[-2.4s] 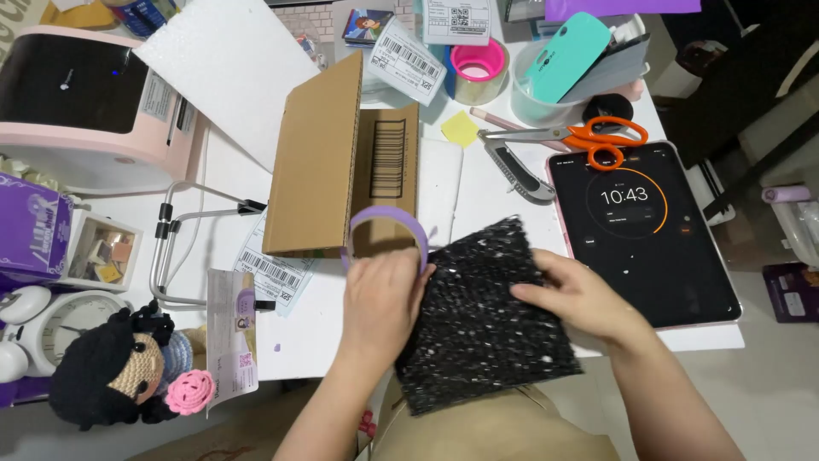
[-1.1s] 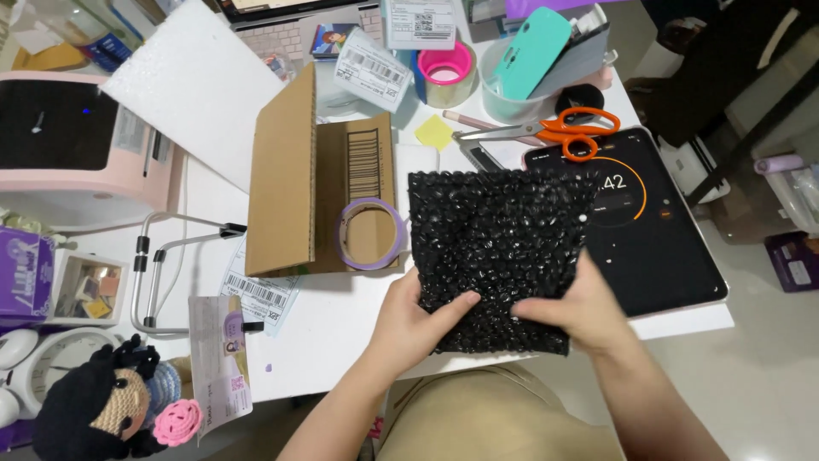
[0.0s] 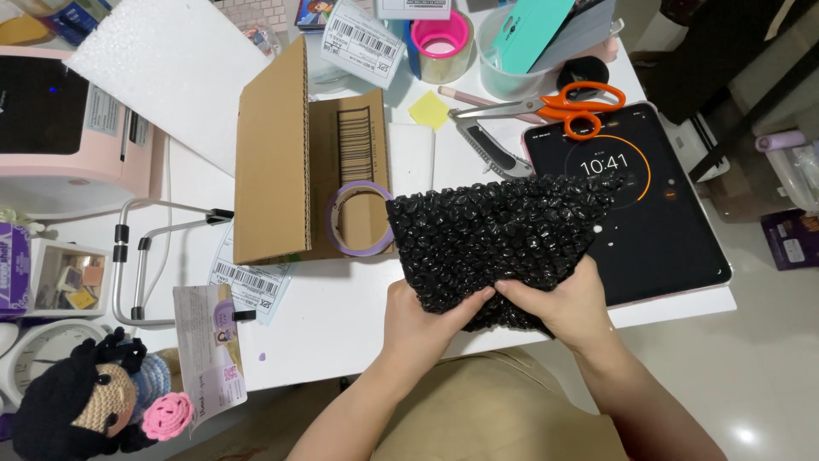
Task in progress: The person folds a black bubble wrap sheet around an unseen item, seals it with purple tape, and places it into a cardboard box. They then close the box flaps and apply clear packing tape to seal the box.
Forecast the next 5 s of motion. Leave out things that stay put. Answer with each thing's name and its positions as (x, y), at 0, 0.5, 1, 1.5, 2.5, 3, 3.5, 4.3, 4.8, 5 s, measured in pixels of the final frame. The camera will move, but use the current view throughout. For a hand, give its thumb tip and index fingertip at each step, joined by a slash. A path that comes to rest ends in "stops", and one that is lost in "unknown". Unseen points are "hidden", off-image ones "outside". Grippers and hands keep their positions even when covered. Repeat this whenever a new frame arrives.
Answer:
black bubble wrap sheet: (496, 251) (496, 250) (500, 245) (502, 248) (494, 249) (489, 246) (474, 251) (483, 252) (469, 248) (472, 245)
left hand: (487, 288)/(462, 293) (476, 290)/(462, 288) (465, 295)/(449, 289) (454, 300)/(437, 307) (430, 287)/(434, 299) (446, 287)/(433, 294) (435, 283)/(431, 295) (447, 294)/(443, 291) (457, 306)/(448, 284) (462, 307)/(457, 272)
right hand: (504, 285)/(521, 243) (509, 281)/(521, 241) (517, 272)/(531, 227) (516, 276)/(528, 225) (508, 293)/(534, 239) (503, 300)/(543, 220) (496, 309)/(538, 239) (505, 292)/(528, 225) (501, 271)/(516, 192) (504, 269)/(517, 194)

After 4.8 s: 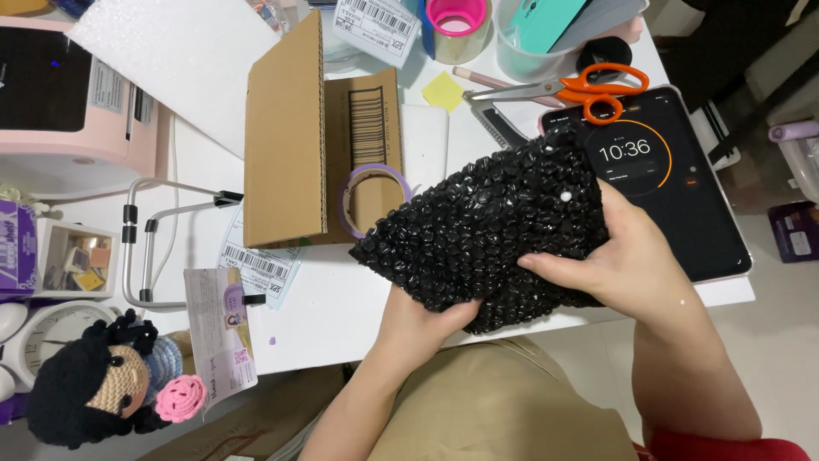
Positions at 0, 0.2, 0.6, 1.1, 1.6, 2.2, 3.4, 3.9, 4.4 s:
black bubble wrap sheet: (493, 233) (497, 230) (497, 227) (497, 219) (508, 221) (507, 222) (507, 226) (499, 213) (505, 212)
left hand: (478, 292)/(469, 270) (485, 293)/(480, 258) (480, 299)/(471, 290) (499, 310)/(475, 253) (511, 311)/(482, 244) (510, 308)/(485, 256) (497, 292)/(482, 252) (500, 304)/(476, 262) (491, 287)/(464, 296)
right hand: (526, 257)/(543, 175) (531, 255)/(545, 177) (528, 256)/(545, 173) (526, 252)/(544, 173) (538, 252)/(557, 179) (538, 256)/(553, 184) (533, 258)/(554, 192) (548, 258)/(553, 229) (544, 255)/(547, 223)

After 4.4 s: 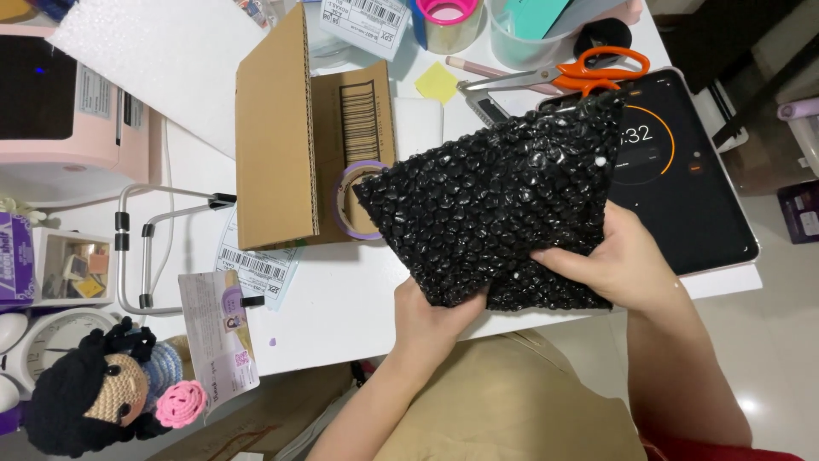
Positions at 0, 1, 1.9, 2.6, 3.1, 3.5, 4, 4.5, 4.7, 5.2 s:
black bubble wrap sheet: (496, 209) (513, 225) (522, 239) (524, 244) (526, 250) (509, 243) (489, 249) (478, 253) (474, 254) (471, 257)
left hand: (484, 285)/(457, 294) (467, 283)/(454, 274) (466, 295)/(447, 307) (468, 297)/(466, 280) (477, 298)/(460, 273) (470, 286)/(456, 289) (483, 301)/(470, 298) (462, 314)/(455, 285) (457, 312)/(450, 292) (451, 307)/(445, 283)
right hand: (536, 251)/(540, 218) (550, 249)/(553, 233) (573, 257)/(569, 238) (554, 279)/(553, 215) (554, 264)/(561, 223) (546, 251)/(548, 240) (534, 249)/(534, 237) (519, 247)/(502, 221) (514, 244)/(501, 227) (501, 255)/(495, 236)

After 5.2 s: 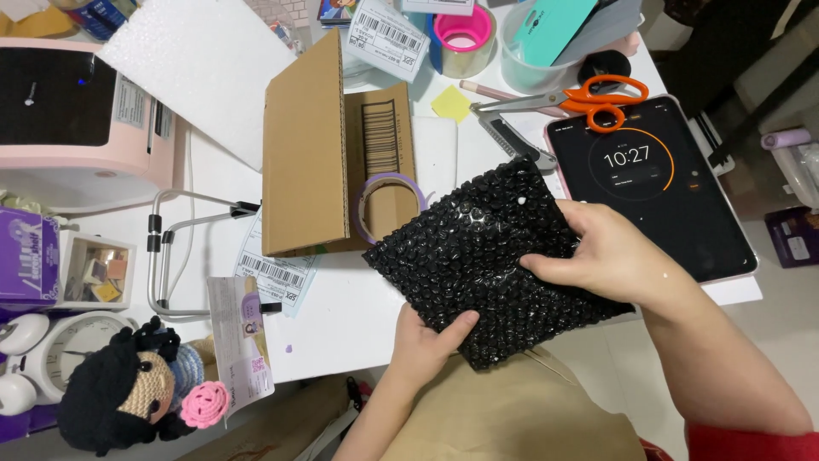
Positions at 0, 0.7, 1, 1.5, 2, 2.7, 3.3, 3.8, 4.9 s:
black bubble wrap sheet: (493, 262) (514, 291) (527, 325) (529, 323) (483, 262) (478, 293) (481, 285) (477, 294) (487, 346)
left hand: (473, 311)/(466, 289) (363, 328)/(433, 274) (486, 304)/(475, 289) (479, 305)/(476, 286) (431, 278)/(419, 257) (385, 292)/(396, 271) (371, 297)/(386, 273) (441, 291)/(427, 264) (419, 238)/(392, 221)
right hand: (524, 259)/(517, 242) (555, 281)/(567, 270) (533, 297)/(503, 266) (527, 294)/(505, 273) (549, 213)/(587, 118) (533, 229)/(518, 189) (522, 231)/(512, 193) (492, 231)/(466, 204) (424, 196)/(425, 195)

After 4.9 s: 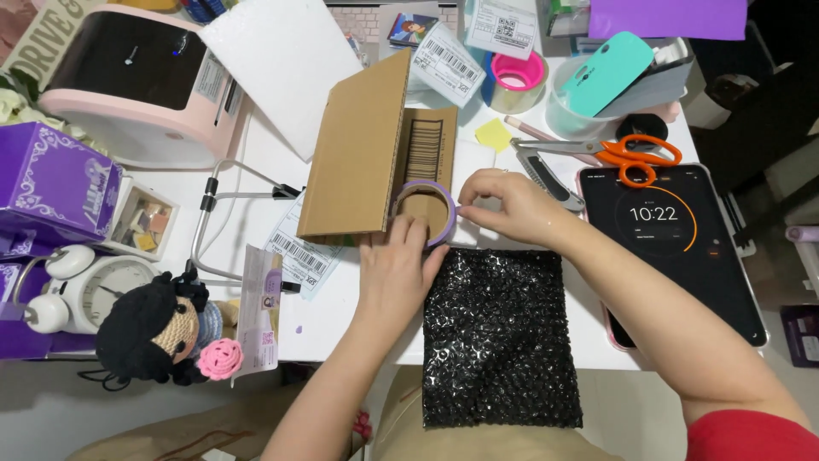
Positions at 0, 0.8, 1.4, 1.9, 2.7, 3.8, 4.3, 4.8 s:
black bubble wrap sheet: (499, 338) (499, 338) (499, 338) (499, 338) (497, 343) (506, 344) (511, 350) (511, 351)
purple tape roll: (422, 214) (467, 209) (517, 182) (558, 192) (555, 191) (556, 210) (544, 224) (539, 229)
left hand: (447, 250)/(425, 230) (535, 235)/(491, 210) (567, 193)/(543, 202) (597, 241)/(598, 252) (488, 267)/(485, 249) (501, 254)/(510, 251) (512, 285)/(515, 249) (522, 291)/(515, 266)
right hand: (460, 212)/(461, 211) (605, 214)/(611, 221) (576, 282)/(572, 293) (568, 269)/(570, 234) (528, 236)/(540, 221) (527, 261)/(538, 245) (532, 265)/(537, 255) (528, 266)/(531, 260)

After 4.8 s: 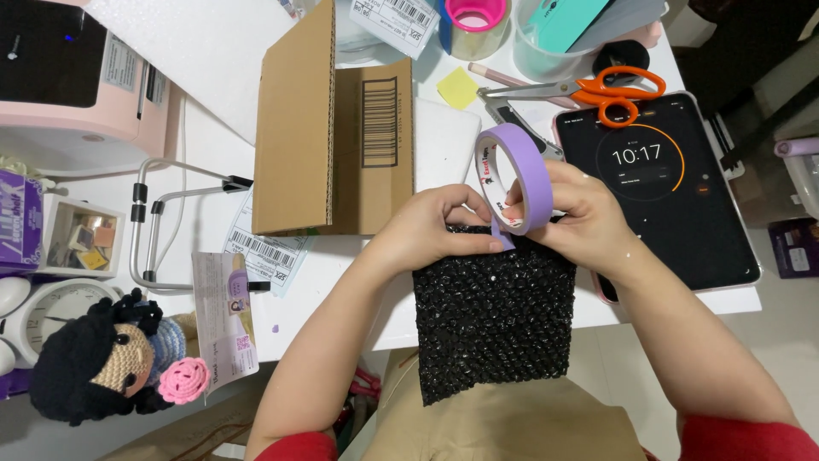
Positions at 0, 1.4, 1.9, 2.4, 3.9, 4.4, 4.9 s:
black bubble wrap sheet: (494, 314) (500, 315) (506, 314) (504, 318) (548, 336) (550, 330) (563, 335)
purple tape roll: (513, 178) (534, 155) (575, 119) (610, 58) (621, 129) (532, 194) (561, 215)
left hand: (499, 249)/(491, 223) (509, 244)/(504, 234) (514, 249)/(510, 240) (509, 251)/(506, 246) (542, 225)/(529, 214) (530, 251)/(518, 224) (534, 243)/(552, 233)
right hand: (503, 221)/(507, 215) (513, 220)/(512, 197) (519, 205)/(518, 80) (526, 161)/(534, 30) (572, 179)/(498, 128) (520, 261)/(503, 243) (595, 198)/(577, 191)

